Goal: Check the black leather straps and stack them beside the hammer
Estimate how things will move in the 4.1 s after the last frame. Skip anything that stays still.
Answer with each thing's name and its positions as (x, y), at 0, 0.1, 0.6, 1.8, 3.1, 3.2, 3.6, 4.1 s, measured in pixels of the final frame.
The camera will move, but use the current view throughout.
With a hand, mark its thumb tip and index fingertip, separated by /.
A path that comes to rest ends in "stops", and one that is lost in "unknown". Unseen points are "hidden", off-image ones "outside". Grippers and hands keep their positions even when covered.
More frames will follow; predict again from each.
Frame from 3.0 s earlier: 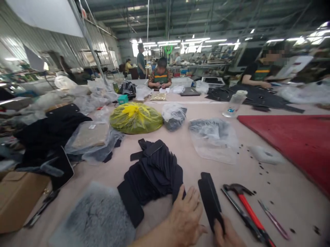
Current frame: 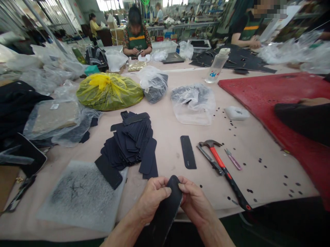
black leather strap: (166, 208) (167, 208) (166, 207) (159, 217) (187, 152) stops
left hand: (175, 191)/(176, 191) (174, 191)/(176, 191) (171, 192)/(172, 199) (168, 202)/(171, 204) (181, 149)/(180, 141) (175, 153)/(177, 147) (161, 155)/(162, 152) (192, 159)/(185, 152)
right hand: (179, 185)/(177, 185) (179, 184)/(177, 185) (180, 190)/(173, 191) (173, 193)/(175, 201) unknown

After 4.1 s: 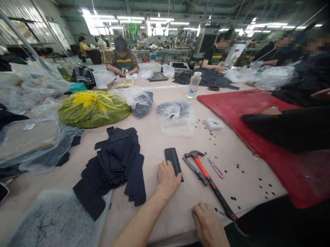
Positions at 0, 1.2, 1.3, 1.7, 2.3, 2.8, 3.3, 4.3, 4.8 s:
black leather strap: (135, 174) (135, 174) (135, 174) (130, 179) (144, 192) (150, 194) (150, 197) (141, 200) (144, 197)
left hand: (179, 173)/(172, 166) (137, 183)/(132, 177) (135, 186)/(130, 178) (129, 193)/(127, 181) (150, 218)/(152, 213) (149, 212)/(149, 214) (146, 210)/(148, 215) (138, 221)/(143, 224) (140, 213)/(143, 217)

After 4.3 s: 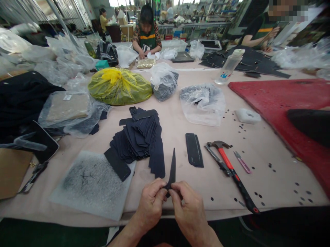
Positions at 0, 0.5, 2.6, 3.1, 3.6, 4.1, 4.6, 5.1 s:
black leather strap: (172, 172) (175, 170) (181, 151) (191, 168) (202, 194) (186, 203) (183, 205) (183, 197)
left hand: (165, 189)/(169, 192) (167, 183)/(169, 187) (181, 162)/(177, 163) (192, 182)/(187, 183) (206, 206)/(203, 200) (197, 191)/(199, 189) (190, 195)/(196, 194) (185, 194)/(187, 202)

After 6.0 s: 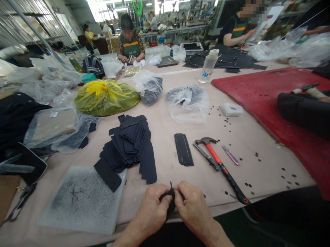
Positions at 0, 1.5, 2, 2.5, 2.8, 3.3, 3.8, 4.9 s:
black leather strap: (171, 201) (183, 149) stops
black leather strap: hidden (147, 161) (149, 161) (145, 162) (155, 179) (163, 176) (154, 195) (150, 216)
left hand: (169, 198)/(171, 205) (145, 170)/(146, 165) (153, 178)/(148, 168) (140, 175)/(144, 180) (150, 188)/(157, 188) (154, 191)/(160, 194) (155, 179)/(157, 181) (157, 200)/(159, 201)

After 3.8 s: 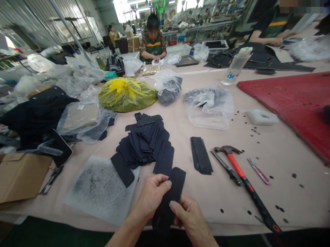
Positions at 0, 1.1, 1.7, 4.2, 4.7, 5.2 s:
black leather strap: (170, 199) (166, 220) (170, 206) (201, 155) stops
black leather strap: (167, 161) (167, 161) (167, 161) (165, 164) (171, 186) (173, 187)
left hand: (172, 183)/(173, 185) (175, 206)/(176, 207) (169, 204)/(168, 213) (156, 172)/(159, 177) (165, 196)/(169, 197) (164, 200)/(166, 201)
right hand: (171, 200)/(170, 205) (182, 195)/(178, 198) (178, 201)/(173, 208) (201, 207)/(197, 205) (175, 179)/(174, 186) (180, 180)/(178, 187)

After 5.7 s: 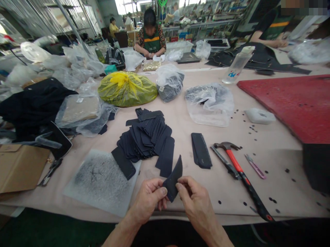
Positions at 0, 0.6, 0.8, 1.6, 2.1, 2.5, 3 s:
black leather strap: (173, 179) (170, 183) (169, 183) (175, 187) (179, 186) (197, 198) (179, 207)
left hand: (169, 188)/(168, 193) (165, 194)/(168, 202) (163, 196)/(165, 207) (161, 197)/(162, 204) (167, 196)/(168, 203) unknown
right hand: (179, 183)/(178, 188) (173, 192)/(170, 202) (173, 194)/(169, 203) (199, 182)/(196, 188) unknown

